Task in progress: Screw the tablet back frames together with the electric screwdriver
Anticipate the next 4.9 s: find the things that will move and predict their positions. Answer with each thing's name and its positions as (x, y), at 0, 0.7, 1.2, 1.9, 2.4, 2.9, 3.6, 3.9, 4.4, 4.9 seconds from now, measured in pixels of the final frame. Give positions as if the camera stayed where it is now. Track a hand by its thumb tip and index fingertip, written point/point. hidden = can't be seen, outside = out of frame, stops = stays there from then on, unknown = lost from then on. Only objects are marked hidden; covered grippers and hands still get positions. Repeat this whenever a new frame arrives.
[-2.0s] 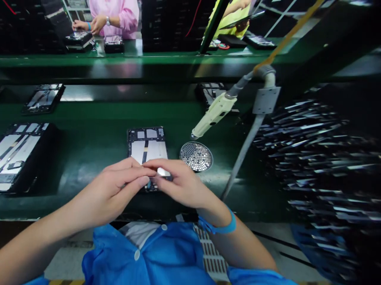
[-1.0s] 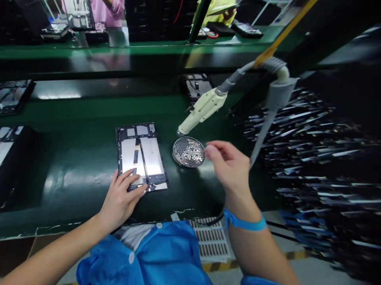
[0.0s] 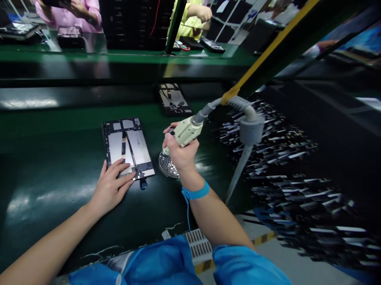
cream electric screwdriver: (185, 133) (181, 133) (156, 154) (154, 161) (151, 156) (148, 152) (142, 153) (147, 163) stops
right hand: (166, 134)/(170, 126) (163, 135)/(168, 129) (144, 158)/(148, 147) (132, 169)/(137, 154) (144, 160)/(147, 147) (153, 150)/(158, 140) (155, 150)/(159, 141) (146, 168)/(150, 151) (143, 169)/(147, 152) (143, 169)/(146, 152)

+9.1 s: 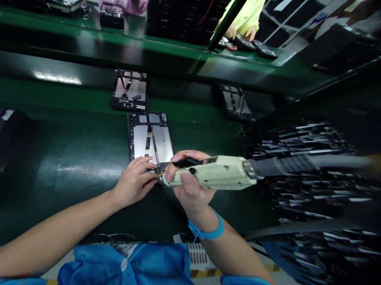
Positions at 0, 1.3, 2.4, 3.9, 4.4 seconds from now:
cream electric screwdriver: (213, 173) (213, 174) (213, 172) (202, 172) (233, 145)
left hand: (155, 179)/(159, 177) (157, 180)/(158, 180) (154, 178)/(160, 174) (149, 178)/(158, 173) (145, 175)/(153, 170)
right hand: (181, 171)/(188, 155) (182, 172)/(189, 156) (184, 167)/(191, 153) (170, 169)/(178, 156) (211, 137)/(217, 133)

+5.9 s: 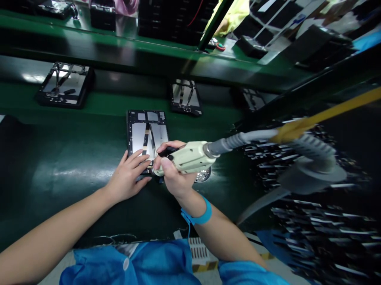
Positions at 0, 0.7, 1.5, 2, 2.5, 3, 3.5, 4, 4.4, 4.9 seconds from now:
cream electric screwdriver: (187, 158) (213, 154) (214, 156) (241, 143) (231, 145) (228, 146) (232, 149) (233, 151) (234, 144) (224, 141)
black and silver tablet frame: (148, 142) (141, 123) (111, 82) stops
black and silver tablet frame: (65, 85) (65, 85) (68, 86) (69, 87) (157, 170) (153, 146) stops
left hand: (148, 176)/(153, 164) (138, 152)/(141, 143) unknown
right hand: (160, 158)/(167, 145) (185, 150)/(192, 139) (189, 151)/(196, 141) (214, 137)/(217, 132) (208, 141)/(213, 134) (205, 144)/(210, 138) (207, 145)/(211, 139) (207, 147)/(211, 139) (209, 139)/(215, 132) (202, 138)/(208, 130)

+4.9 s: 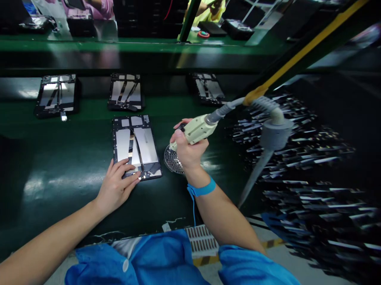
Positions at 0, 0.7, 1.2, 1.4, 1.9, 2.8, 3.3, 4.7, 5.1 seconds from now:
cream electric screwdriver: (196, 131) (178, 153) (165, 160) (162, 160) (195, 132) (202, 142) (159, 156) (167, 158) (181, 150)
black and silver tablet frame: (136, 147) (136, 147) (136, 147) (136, 147) (136, 147) (136, 147) (136, 147) (125, 141) (111, 90)
left hand: (134, 179)/(140, 175) (137, 174)/(141, 171) (135, 175)/(142, 172) (135, 175)/(141, 173) (135, 175)/(140, 172) (139, 178)/(140, 169) (139, 178)/(142, 169) (138, 171)/(142, 164) (123, 111)/(123, 106)
right hand: (175, 130)/(181, 122) (153, 154)/(159, 141) (139, 165)/(143, 152) (137, 166)/(141, 155) (175, 131)/(181, 124) (172, 140)/(179, 130) (136, 162)/(140, 148) (146, 162)/(149, 148) (161, 151)/(165, 140)

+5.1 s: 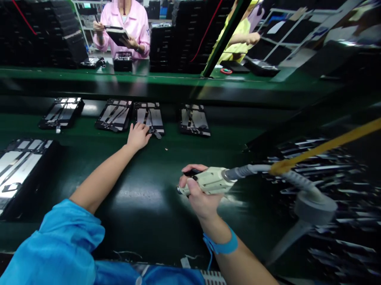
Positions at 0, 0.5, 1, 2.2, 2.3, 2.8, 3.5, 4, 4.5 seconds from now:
cream electric screwdriver: (208, 181) (216, 178) (242, 173) (237, 171) (232, 168) (231, 169) (226, 168) (229, 171) (229, 165)
black and silver tablet frame: (148, 118) (136, 120) stops
black and silver tablet frame: (114, 115) (115, 113) (116, 124) (156, 169) stops
small circuit board with black ribbon cable: hidden hidden hidden (143, 228) (143, 224) (157, 189) (154, 179) (157, 185) (160, 179)
left hand: (149, 132)/(150, 128) (102, 115)/(100, 116) (97, 128)/(98, 118) (144, 212)/(139, 211) (146, 215)/(140, 215) (157, 194)/(154, 192) (153, 202)/(157, 196) (151, 202)/(158, 198) (154, 196)/(158, 193)
right hand: (187, 177)/(192, 168) (192, 172)/(198, 165) (213, 164)/(219, 159) (207, 163)/(210, 161) (205, 163)/(209, 164) (206, 164)/(209, 159) (203, 166)/(207, 160) (206, 167)/(209, 160) (206, 162)/(210, 158)

